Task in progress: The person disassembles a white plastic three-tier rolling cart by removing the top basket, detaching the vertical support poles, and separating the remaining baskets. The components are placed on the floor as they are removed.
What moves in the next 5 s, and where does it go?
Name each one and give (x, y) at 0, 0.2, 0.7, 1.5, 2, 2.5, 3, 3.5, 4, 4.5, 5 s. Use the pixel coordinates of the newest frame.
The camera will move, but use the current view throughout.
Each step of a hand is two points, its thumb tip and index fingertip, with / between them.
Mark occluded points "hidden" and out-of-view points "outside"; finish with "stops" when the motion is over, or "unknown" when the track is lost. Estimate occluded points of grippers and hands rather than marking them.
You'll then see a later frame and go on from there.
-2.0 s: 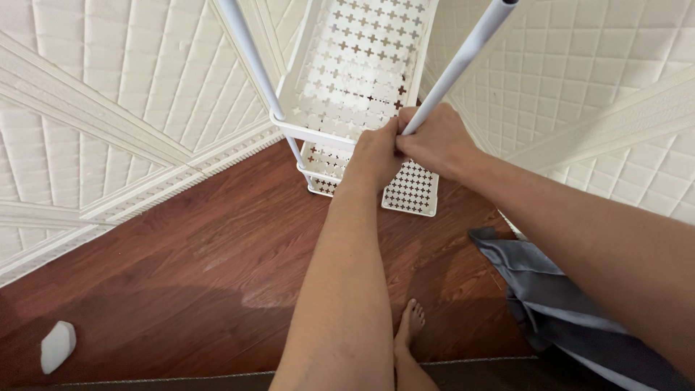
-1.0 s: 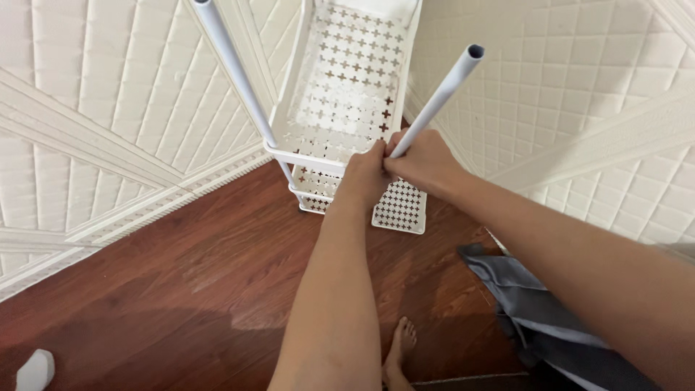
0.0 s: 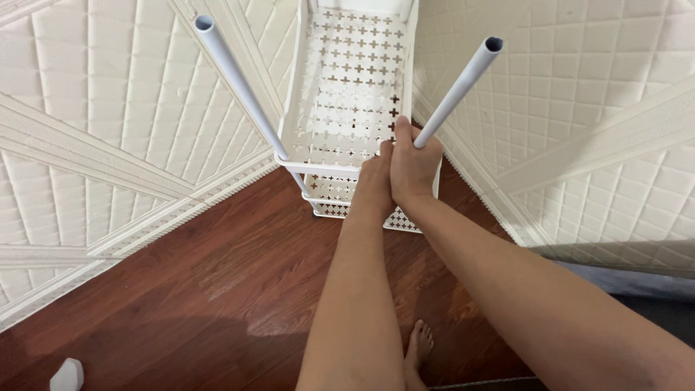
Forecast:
white plastic rolling cart: (350, 100) (349, 100) (346, 97) (346, 96) (345, 97) (341, 95) (366, 109) (361, 103) (363, 103) (363, 100) (364, 96)
white support pole: (451, 102) (455, 99) (456, 102) (442, 104) (430, 108) (428, 100) (392, 149) (386, 145) (387, 147) (376, 146) (406, 137)
left hand: (401, 175)/(392, 158) (401, 176)/(391, 161) (399, 171)/(390, 160) (394, 175)/(387, 160) (395, 173)/(382, 160) (391, 166)/(389, 169) (378, 195)/(378, 179) (378, 185)/(377, 180) (368, 187)/(370, 179) (375, 201)/(374, 186) (372, 186)/(374, 168)
right hand: (403, 120)/(397, 153) (404, 119)/(398, 152) (403, 118)/(395, 148) (396, 123)/(392, 153) (380, 129)/(394, 158) (385, 101)/(393, 148) (352, 144)/(363, 183) (341, 160)/(365, 184) (352, 143)/(346, 175) (342, 163)/(362, 189) (374, 137)/(363, 172)

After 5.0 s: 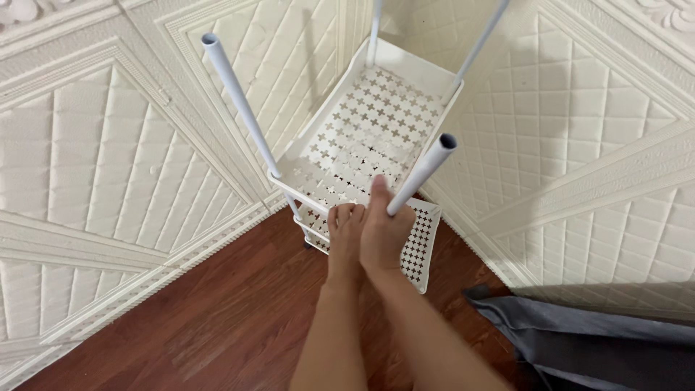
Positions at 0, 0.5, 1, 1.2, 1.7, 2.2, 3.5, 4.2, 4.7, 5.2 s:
white plastic rolling cart: (364, 139) (366, 138) (368, 143) (367, 143) (351, 149) (359, 139) (359, 135) (364, 153) (350, 139) (322, 149)
white support pole: (413, 182) (412, 162) (453, 177) (465, 174) (474, 164) (455, 160) (449, 156) (533, 80) (470, 117) (491, 158)
left hand: (375, 227)/(377, 210) (381, 234)/(380, 211) (410, 229)/(395, 215) (406, 229)/(401, 221) (404, 227)/(405, 228) (398, 224)/(393, 226) (417, 223)/(400, 217) (411, 226)/(397, 218) (409, 217)/(394, 211) (432, 195)/(412, 182)
right hand: (379, 182)/(370, 218) (375, 177)/(375, 212) (393, 197)/(412, 209) (406, 244)/(426, 242) (430, 224)/(423, 217) (407, 218)/(411, 215) (416, 135)/(444, 176) outside/(497, 45) (445, 61)/(474, 106) (482, 122)/(487, 121)

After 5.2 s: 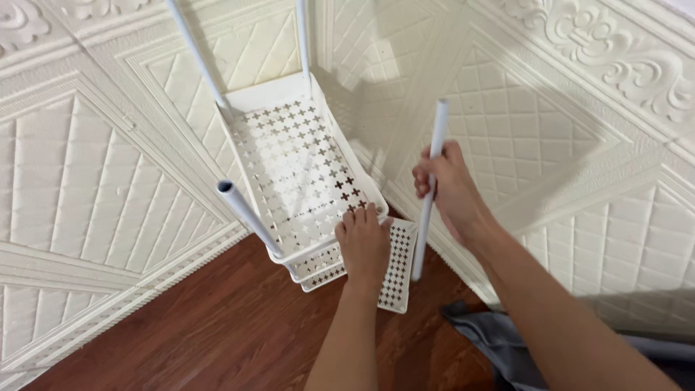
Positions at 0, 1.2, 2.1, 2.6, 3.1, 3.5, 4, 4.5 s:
white plastic rolling cart: (293, 174) (273, 216) (273, 216) (273, 216) (273, 216) (342, 155) (337, 146) (322, 149)
white support pole: (430, 190) (391, 262) (383, 252) hidden hidden hidden hidden hidden
white support pole: (252, 220) (252, 220) (252, 220) (252, 220) (252, 220) (363, 181) (369, 186) (389, 193)
left hand: (390, 220)/(372, 208) (392, 272)/(390, 269) (395, 274)/(391, 263) (403, 250)/(400, 239) (363, 265)/(361, 257) (334, 271)/(308, 248) (343, 260)/(326, 239) (355, 251)/(346, 244)
right hand: (421, 158)/(426, 156) (396, 269)/(390, 266) (398, 277)/(396, 268) (405, 252)/(400, 238) (379, 217)/(376, 192) (302, 244)/(305, 229) (306, 209)/(327, 244) (330, 211)/(353, 244)

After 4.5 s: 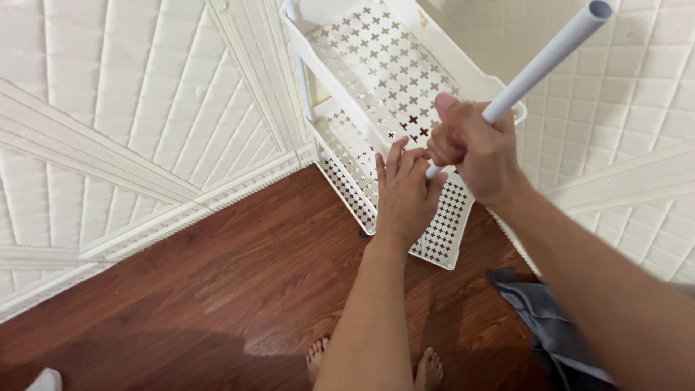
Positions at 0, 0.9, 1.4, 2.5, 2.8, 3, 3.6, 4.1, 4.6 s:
white plastic rolling cart: (391, 87) (390, 93) (350, 166) stops
white support pole: (505, 103) hidden hidden (454, 198) (425, 224) stops
left hand: (443, 176)/(432, 168) (455, 165)/(447, 153) (485, 197)/(497, 183) (439, 231)/(439, 223) (439, 236)/(436, 223) (437, 233)/(432, 223) (471, 182)/(464, 173) (528, 78)/(510, 45) (351, 97)/(343, 73)

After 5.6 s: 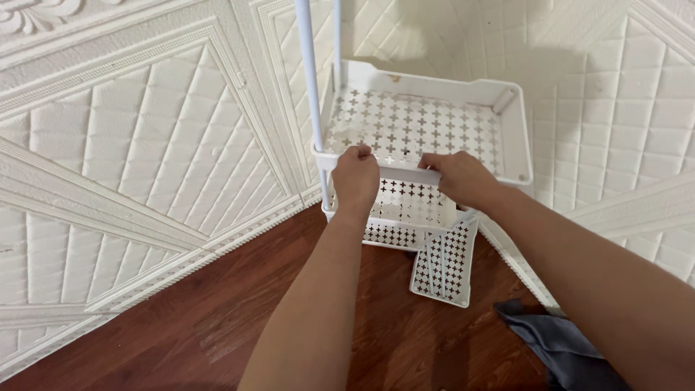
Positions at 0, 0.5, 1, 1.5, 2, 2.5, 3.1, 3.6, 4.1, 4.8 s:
white plastic rolling cart: (415, 141) (412, 142) (425, 139) (437, 144) (439, 142) (443, 138) (434, 142) (405, 146) (378, 127) (363, 129)
white support pole: (309, 65) (309, 65) (323, 66) (334, 65) (343, 67) (334, 80) (315, 93) (293, 132) (293, 135) (324, 102)
left hand: (369, 156)/(367, 149) (340, 159)/(320, 145) (333, 158)/(329, 135) (343, 159)/(339, 148) (349, 156)/(344, 146) (347, 158)/(342, 147) (332, 176)/(329, 163) (315, 174)/(306, 177) (322, 185)/(315, 201) (322, 203)/(293, 191)
right hand: (447, 179)/(424, 174) (432, 169)/(415, 153) (321, 126)/(321, 127) (324, 100)/(335, 135) (333, 97)/(338, 130) (319, 100)/(333, 127) (294, 128)/(316, 147) (266, 163)/(299, 183) (265, 187)/(306, 198) (280, 66)/(296, 95)

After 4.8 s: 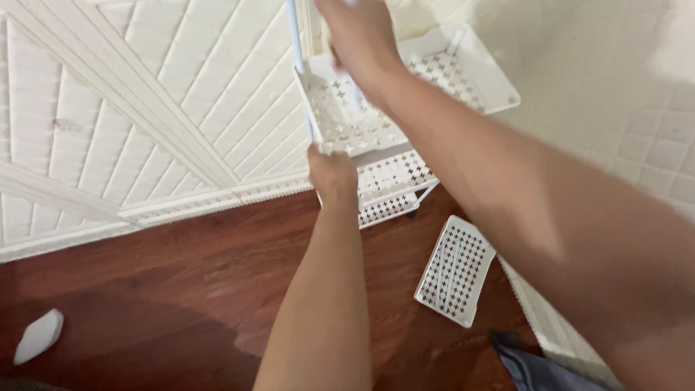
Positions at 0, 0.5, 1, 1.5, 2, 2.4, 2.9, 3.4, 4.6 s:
white plastic rolling cart: (396, 109) (373, 210) (373, 210) (373, 210) (373, 210) (373, 210) (373, 210) (373, 210) (467, 132)
white support pole: (350, 43) (492, 95) (498, 210) (470, 272) (460, 281) stops
left hand: (334, 153)/(311, 137) (466, 137)/(467, 130) (480, 232)/(479, 225) (470, 281)/(467, 274) (468, 280)/(465, 270) (514, 199)/(503, 194) outside (321, 68)/(316, 63) (431, 208)/(403, 185)
right hand: (321, 8)/(329, 39) (493, 85)/(495, 83) (496, 225)/(496, 218) (472, 283)/(470, 273) (481, 284)/(483, 277) (523, 204)/(524, 194) outside (458, 67)/(454, 59) (393, 156)/(365, 123)

